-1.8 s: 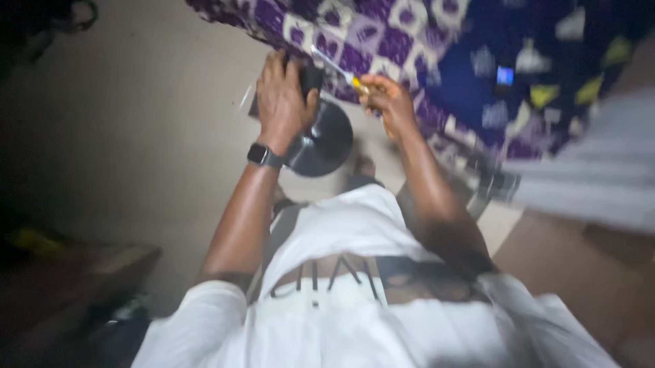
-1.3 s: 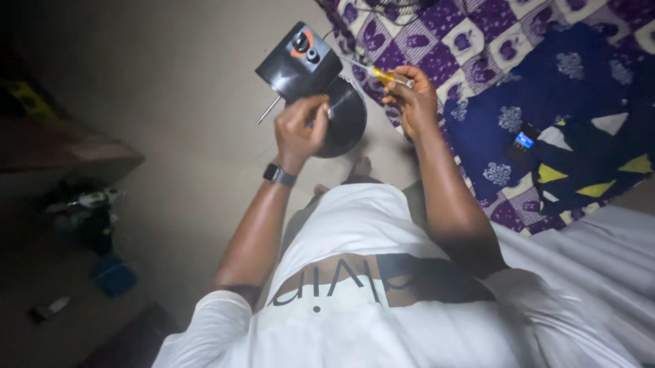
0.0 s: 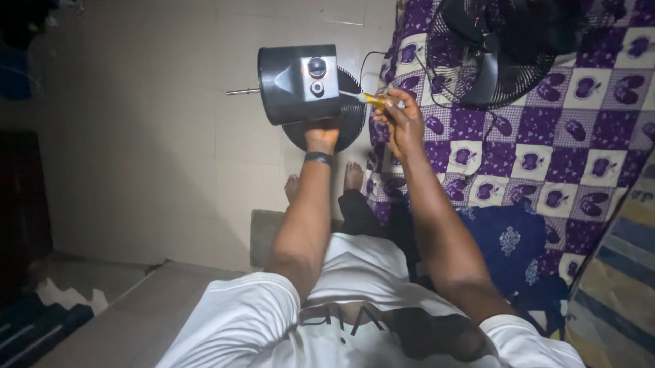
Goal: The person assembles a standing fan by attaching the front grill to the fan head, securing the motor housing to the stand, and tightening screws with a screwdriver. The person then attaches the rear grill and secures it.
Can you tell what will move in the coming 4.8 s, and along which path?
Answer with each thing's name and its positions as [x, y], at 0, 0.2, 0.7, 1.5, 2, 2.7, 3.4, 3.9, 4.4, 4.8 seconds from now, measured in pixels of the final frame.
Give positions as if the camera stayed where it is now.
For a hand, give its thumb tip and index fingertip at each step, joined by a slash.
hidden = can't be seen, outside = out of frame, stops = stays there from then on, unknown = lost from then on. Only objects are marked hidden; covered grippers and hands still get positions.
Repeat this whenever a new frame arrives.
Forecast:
yellow-handled screwdriver: [368, 99] [359, 100] [358, 101] [357, 102] [348, 100] [355, 107] [344, 98] stops
left hand: [309, 105]/[314, 100] [307, 105]/[310, 102] [304, 102]/[308, 98] [309, 104]/[312, 102] [307, 104]/[308, 101] [337, 137]/[339, 140] [295, 58]/[290, 42] [286, 63]/[290, 44] stops
right hand: [390, 103]/[391, 92] [377, 102]/[378, 91] [373, 99]/[374, 88] [375, 102]/[373, 96] [364, 100]/[365, 94] [358, 115]/[366, 98] [354, 101]/[355, 91] [355, 94]/[354, 103] [348, 105]/[348, 92] [355, 108]/[359, 100]

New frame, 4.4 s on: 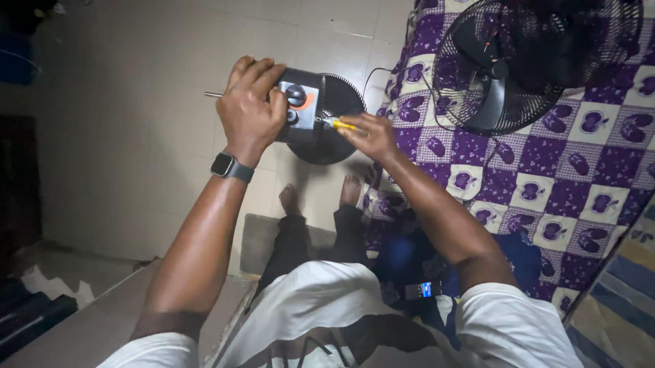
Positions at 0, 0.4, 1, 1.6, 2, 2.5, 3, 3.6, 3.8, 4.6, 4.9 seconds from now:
left hand: [271, 88]/[279, 66] [271, 90]/[279, 68] [276, 85]/[277, 66] [281, 90]/[274, 67] [287, 93]/[281, 69] stops
right hand: [342, 127]/[343, 115] [349, 131]/[354, 122] [342, 124]/[342, 122] [342, 128]/[341, 115] [343, 131]/[346, 118] [338, 130]/[341, 124] [340, 126]/[342, 118] [345, 126]/[345, 115] [341, 127]/[343, 125] [345, 134]/[347, 119] [340, 131]/[342, 124]

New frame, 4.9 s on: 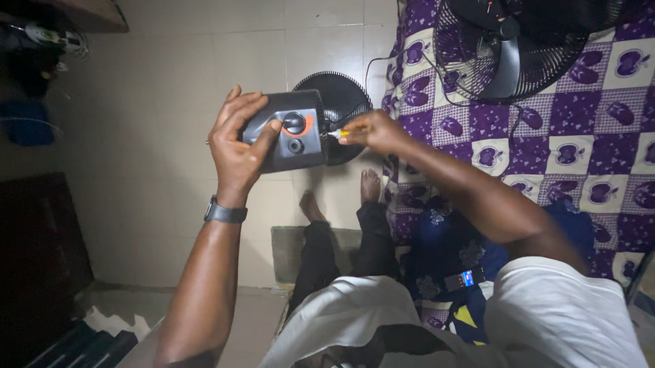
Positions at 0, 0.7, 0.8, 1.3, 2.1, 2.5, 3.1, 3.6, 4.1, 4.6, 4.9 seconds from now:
yellow-handled screwdriver: [342, 134] [344, 134] [343, 141] [343, 133] [348, 141] [345, 136] [347, 133] [341, 137] [347, 146] [342, 141] [343, 129]
right hand: [343, 140]/[344, 132] [343, 141]/[348, 138] [345, 146]/[348, 135] [343, 135]/[344, 134] [346, 151]/[346, 131] [344, 142]/[345, 134] [342, 140]/[346, 129] [346, 147]/[342, 129] [344, 151]/[347, 138] [342, 144]/[348, 146] [344, 143]/[348, 128]

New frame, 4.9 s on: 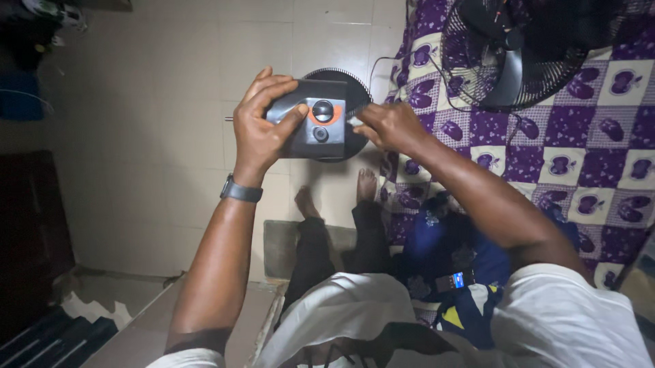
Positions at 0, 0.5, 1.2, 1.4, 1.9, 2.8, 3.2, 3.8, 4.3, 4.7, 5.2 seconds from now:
yellow-handled screwdriver: [355, 122] [350, 130] [354, 132] [352, 122] [358, 131] [382, 119] [365, 78] [347, 77] [346, 66] [343, 73] [334, 99]
black fan motor housing on stand: [302, 120] [295, 119] [297, 122] [300, 122] [301, 119] [305, 123] [308, 115] [305, 106] [305, 93] [307, 101] [305, 129]
left hand: [304, 109]/[294, 89] [292, 105]/[284, 84] [295, 107]/[287, 87] [299, 109]/[290, 90] [298, 107]/[290, 89] [289, 109]/[275, 84] [260, 121]/[231, 122] [240, 117]/[258, 105] [242, 101]/[262, 93] [248, 104]/[272, 102] [189, 137]/[210, 128]
right hand: [355, 136]/[360, 121] [351, 136]/[354, 127] [351, 139]/[356, 125] [357, 131]/[355, 114] [352, 140]/[356, 127] [371, 130]/[378, 129] [355, 92]/[355, 78] [330, 90]/[332, 82] [329, 77]/[329, 72] [328, 88]/[332, 78] [311, 102]/[317, 102]

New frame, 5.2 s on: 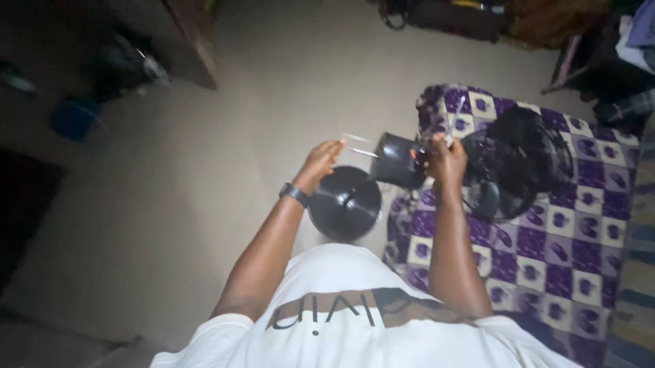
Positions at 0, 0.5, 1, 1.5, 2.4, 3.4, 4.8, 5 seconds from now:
yellow-handled screwdriver: [450, 136] [407, 115] [400, 81] [393, 61] [442, 63] [510, 40] [493, 145] [497, 114]
black fan motor housing on stand: [402, 162] [395, 149] stops
black rear fan grill: [527, 151] [527, 151] [527, 151] [527, 151] [527, 151] [527, 151] [533, 131] [552, 104]
left hand: [344, 140]/[342, 144] [371, 116]/[376, 100] [372, 53]/[385, 46] [382, 14]/[399, 17] outside [514, 20]/[514, 36] [506, 70]/[509, 73] [534, 41]/[529, 44]
right hand: [436, 135]/[435, 138] [396, 113]/[394, 118] [388, 79]/[392, 80] [383, 51]/[387, 58] [440, 54]/[440, 62] [514, 33]/[509, 39] [494, 125]/[491, 123] [500, 98]/[499, 96]

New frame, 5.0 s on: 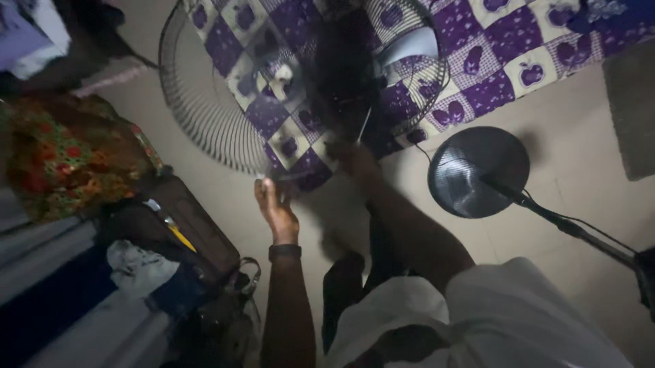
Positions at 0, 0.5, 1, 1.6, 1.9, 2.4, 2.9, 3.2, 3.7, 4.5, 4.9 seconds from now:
yellow-handled screwdriver: [362, 133] [378, 235] [414, 300] [390, 116] [352, 86] [331, 90] [331, 92] [350, 73] [371, 229] outside outside
black rear fan grill: [276, 74] [261, 134] [242, 190] [270, 140] [258, 133] [260, 130] [263, 133] [259, 144] [274, 189] [495, 350] outside
left hand: [270, 183]/[262, 177] [242, 272]/[220, 245] [207, 299]/[194, 277] [240, 208]/[235, 202] [240, 196]/[229, 185] [251, 191]/[234, 186] [249, 193]/[235, 186] [242, 207]/[232, 197] [211, 281]/[205, 255] outside outside
right hand: [342, 148]/[335, 148] [363, 237]/[362, 239] [402, 295]/[398, 293] [378, 117]/[376, 116] [347, 95]/[353, 84] [334, 89]/[338, 91] [335, 91]/[337, 89] [341, 81]/[343, 82] [351, 228]/[350, 218] outside outside

